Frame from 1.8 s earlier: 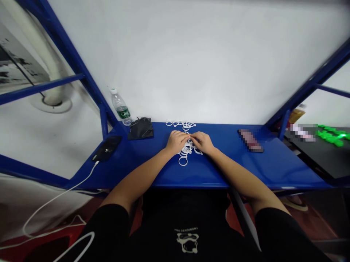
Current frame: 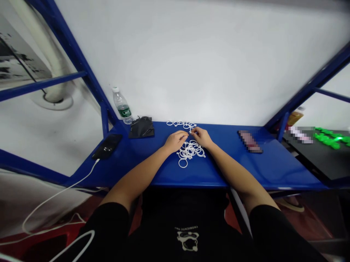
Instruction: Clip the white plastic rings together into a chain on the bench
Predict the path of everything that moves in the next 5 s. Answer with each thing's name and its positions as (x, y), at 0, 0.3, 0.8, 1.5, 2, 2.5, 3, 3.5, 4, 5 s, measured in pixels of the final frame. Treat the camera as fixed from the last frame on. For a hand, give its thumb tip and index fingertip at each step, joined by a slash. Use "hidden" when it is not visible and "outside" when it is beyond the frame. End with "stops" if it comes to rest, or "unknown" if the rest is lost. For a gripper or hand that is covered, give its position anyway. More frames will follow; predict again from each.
white plastic ring: (186, 126) (186, 126) (186, 126) (186, 126) (189, 130) (187, 134) (185, 136) hidden hidden hidden
right hand: (191, 133)/(191, 133) (189, 133)/(186, 131) (187, 136)/(185, 137) (190, 133)/(188, 126) (191, 134)/(188, 131) (191, 136)/(187, 132) (186, 135)/(183, 136) (195, 127)/(194, 123) (190, 131)/(189, 130) (189, 133)/(190, 133)

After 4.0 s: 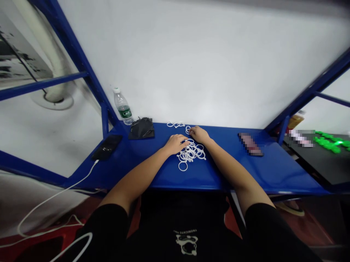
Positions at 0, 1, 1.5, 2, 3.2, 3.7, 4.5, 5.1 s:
small stack of white plastic rings: (188, 130) (190, 130) (188, 134) (187, 134) (190, 140) hidden hidden hidden
small cluster of white plastic rings: (176, 125) (176, 125) (176, 125) (176, 125) (176, 125) (176, 125) (172, 124) (187, 134)
left hand: (189, 142)/(189, 140) (187, 139)/(188, 136) (186, 138)/(186, 139) (185, 138)/(186, 139) (187, 141)/(188, 140) (186, 140)/(186, 142) (188, 138)/(185, 142) (181, 136)/(183, 135)
right hand: (191, 133)/(189, 132) (189, 135)/(190, 134) (188, 138)/(188, 132) (189, 138)/(192, 137) (193, 141)/(192, 141) (189, 140)/(187, 141) (171, 130)/(170, 125) (191, 138)/(185, 135)

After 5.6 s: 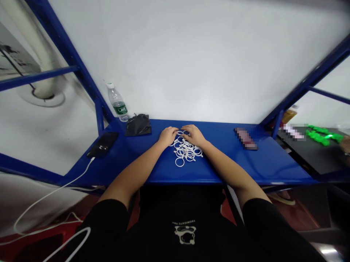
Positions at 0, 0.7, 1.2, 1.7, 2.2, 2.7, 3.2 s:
small cluster of white plastic rings: (182, 132) (182, 132) (183, 132) (187, 131) (186, 131) (185, 130) (188, 128)
left hand: (176, 132)/(178, 130) (180, 131)/(181, 127) (180, 130)/(180, 130) (182, 135)/(183, 134) (181, 133)/(183, 131) (183, 133)/(185, 132) (184, 137)/(185, 134)
right hand: (182, 135)/(180, 130) (182, 134)/(179, 130) (183, 133)/(180, 130) (191, 128)/(188, 127) (189, 133)/(188, 133) (184, 131)/(181, 132) (190, 127)/(187, 127)

